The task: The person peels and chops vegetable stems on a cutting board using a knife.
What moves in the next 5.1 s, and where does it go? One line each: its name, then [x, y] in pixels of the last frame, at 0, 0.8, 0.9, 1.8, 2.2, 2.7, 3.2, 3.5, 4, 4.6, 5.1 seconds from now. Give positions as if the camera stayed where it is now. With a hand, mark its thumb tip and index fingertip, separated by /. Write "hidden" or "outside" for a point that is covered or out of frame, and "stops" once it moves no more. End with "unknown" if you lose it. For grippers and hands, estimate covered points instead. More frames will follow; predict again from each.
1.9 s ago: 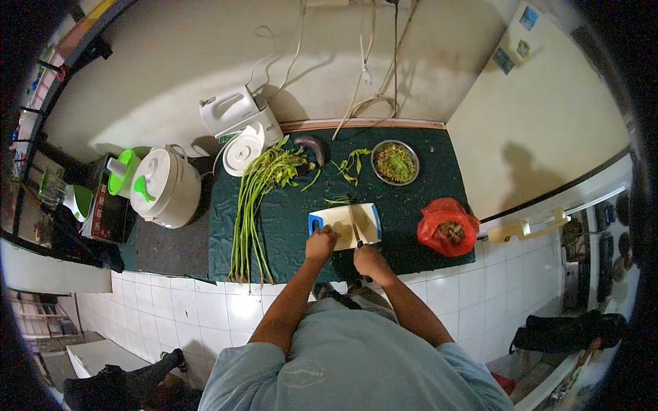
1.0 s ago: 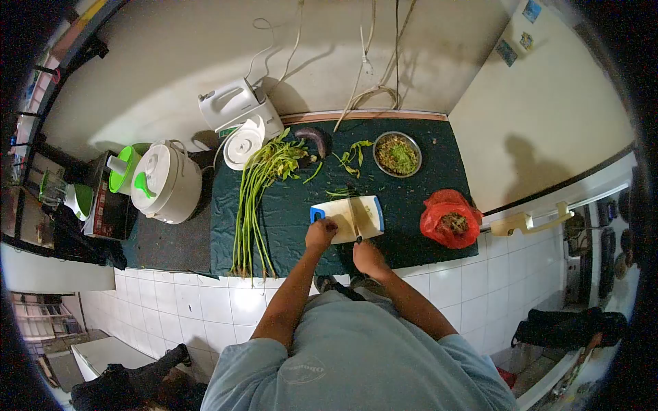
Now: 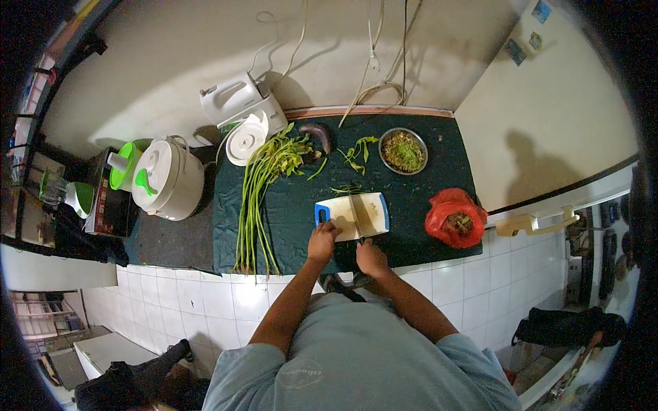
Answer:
kitchen knife: [356, 220] [353, 220] [353, 218] [349, 219] [345, 217] [344, 222] [344, 225] [343, 224] [341, 226] [343, 226] [375, 225]
left hand: [333, 236]/[339, 230] [336, 232]/[334, 229] [336, 232]/[334, 230] [335, 231]/[334, 228] [331, 239]/[335, 232] [330, 244]/[335, 235] [329, 245]/[337, 233] [329, 246]/[336, 236] [329, 250]/[336, 236] [329, 255]/[334, 237] [349, 217]/[347, 215]
right hand: [358, 245]/[366, 247] [356, 247]/[365, 250] [355, 245]/[365, 246] [354, 246]/[363, 245] [350, 245]/[359, 243] [350, 248]/[358, 250] [349, 250]/[357, 250] [348, 250]/[357, 249] [348, 255]/[353, 253] [350, 257]/[358, 256] [385, 249]/[394, 249]

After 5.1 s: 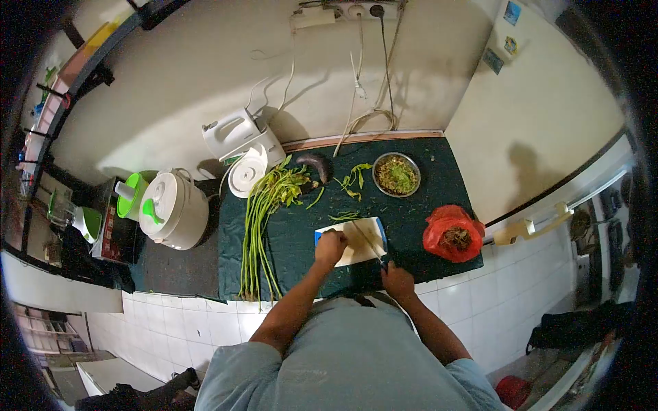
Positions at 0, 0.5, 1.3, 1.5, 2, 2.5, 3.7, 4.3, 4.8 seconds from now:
kitchen knife: [372, 248] [366, 261] [371, 257] [372, 256] [366, 265] [380, 255] [363, 243] [358, 244] [357, 244]
short green vegetable stem: hidden hidden hidden hidden [339, 211] [349, 235] [352, 244] stops
left hand: [347, 242]/[344, 239] [332, 218]/[333, 217] [345, 216]/[344, 212] [340, 216]/[340, 213] [332, 216]/[330, 211] [342, 239]/[340, 236] [341, 249]/[342, 246] [339, 250]/[339, 249] [336, 256]/[339, 250]
right hand: [383, 270]/[392, 269] [386, 281]/[393, 275] [392, 278]/[398, 273] [393, 277]/[398, 271] [387, 282]/[392, 277] [388, 273]/[396, 273] [366, 264]/[375, 271] [361, 266]/[368, 274] [357, 265]/[365, 271]

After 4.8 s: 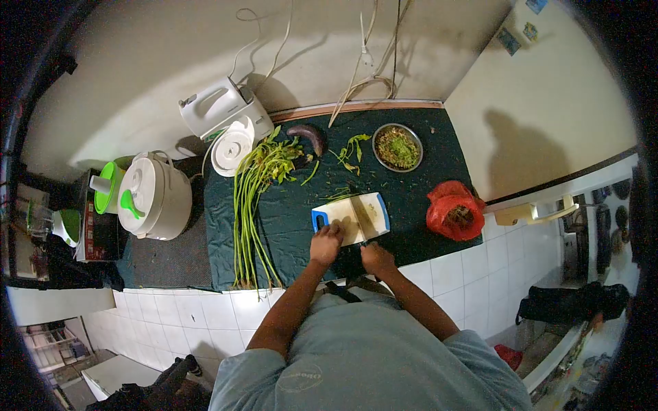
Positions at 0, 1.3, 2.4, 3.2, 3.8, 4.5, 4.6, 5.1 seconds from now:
kitchen knife: [360, 224] [354, 216] [354, 209] [353, 219] [352, 218] [348, 224] stops
right hand: [362, 247]/[369, 252] [354, 245]/[362, 249] [353, 239]/[362, 244] [354, 246]/[360, 250] [353, 243]/[362, 249] [351, 249]/[358, 256] [351, 244]/[358, 249] [346, 247]/[354, 251]

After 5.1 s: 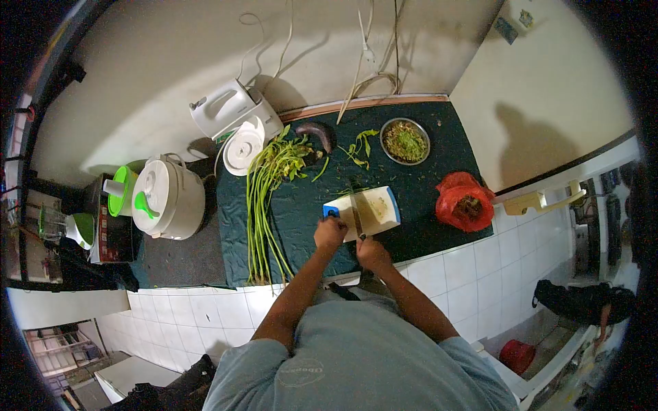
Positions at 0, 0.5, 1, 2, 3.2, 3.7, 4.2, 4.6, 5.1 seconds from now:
kitchen knife: [357, 214] [353, 219] [350, 220] [388, 219] [398, 229] [383, 237] [387, 223] [377, 223] [374, 216]
short green vegetable stem: hidden hidden hidden hidden [361, 183] [355, 213] [367, 211] [367, 215] [362, 216]
left hand: [345, 229]/[341, 226] [345, 230]/[341, 228] [343, 230]/[342, 226] [350, 198]/[352, 192] [354, 190]/[353, 187] [345, 213]/[342, 210] [361, 221]/[361, 217] [356, 223]/[360, 219] [355, 224]/[354, 221]
right hand: [357, 240]/[365, 244] [354, 245]/[362, 249] [354, 245]/[363, 249] [397, 241]/[405, 242] [412, 249]/[418, 248] [397, 253]/[403, 251] [396, 247]/[403, 249] [380, 249]/[389, 251] [378, 241]/[385, 255]

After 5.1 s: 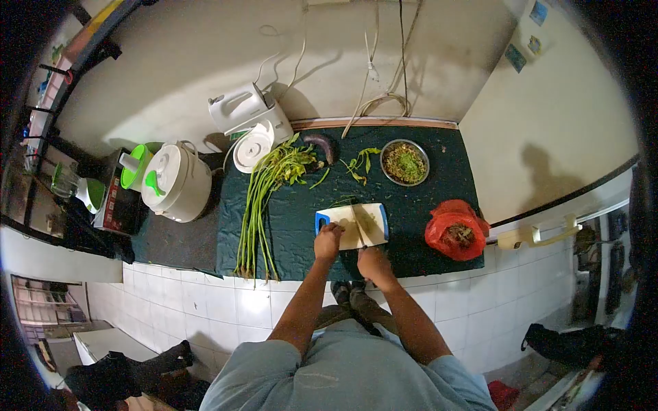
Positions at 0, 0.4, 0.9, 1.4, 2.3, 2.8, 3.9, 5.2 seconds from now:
kitchen knife: [358, 227] [356, 224] [353, 226] [351, 227] [349, 231] [347, 231] [341, 232] [335, 230]
short green vegetable stem: [350, 227] [348, 232] [346, 233] [345, 234] [342, 236] [341, 235] [335, 239] [330, 242]
left hand: [341, 233]/[341, 231] [335, 242]/[340, 236] [337, 238]/[337, 236] [333, 241]/[334, 239] [330, 239]/[330, 236] [331, 238]/[331, 235] [326, 245]/[332, 241] [324, 254]/[325, 245]
right hand: [358, 251]/[363, 267] [360, 246]/[368, 251] [358, 248]/[365, 253] [353, 252]/[363, 253] [351, 256]/[359, 259] [347, 253]/[354, 257] [340, 258]/[348, 260] [332, 254]/[342, 254]

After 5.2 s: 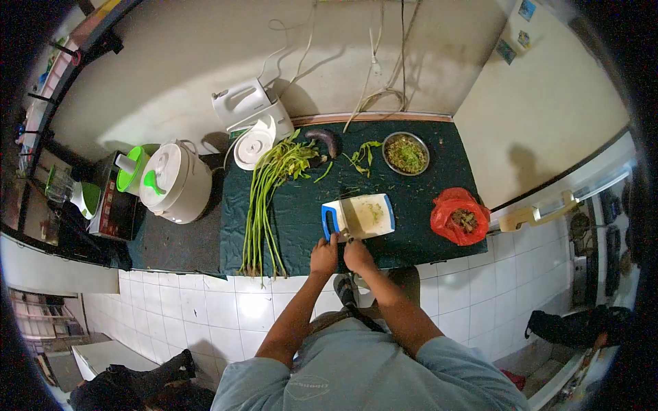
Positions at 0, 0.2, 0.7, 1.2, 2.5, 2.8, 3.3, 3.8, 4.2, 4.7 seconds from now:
kitchen knife: [343, 220] [344, 220] [342, 219] [340, 220] [371, 237] [376, 231] [371, 234] [371, 224] [369, 216] [368, 211]
short green vegetable stem: hidden hidden hidden hidden hidden hidden [350, 192] [358, 219] stops
left hand: [334, 244]/[335, 235] [333, 246]/[333, 236] [344, 246]/[333, 232] [339, 246]/[336, 233] [342, 190]/[340, 188] [339, 192]/[338, 186] [339, 200]/[339, 195] [344, 227]/[350, 219] [346, 228]/[351, 223] [339, 234]/[350, 225]
right hand: [343, 244]/[351, 244] [343, 245]/[351, 247] [346, 244]/[354, 246] [343, 247]/[350, 247] [376, 259]/[386, 261] [381, 256]/[389, 259] [375, 257]/[384, 258] [374, 247]/[383, 244] [367, 241]/[374, 237] [374, 235]/[380, 234]

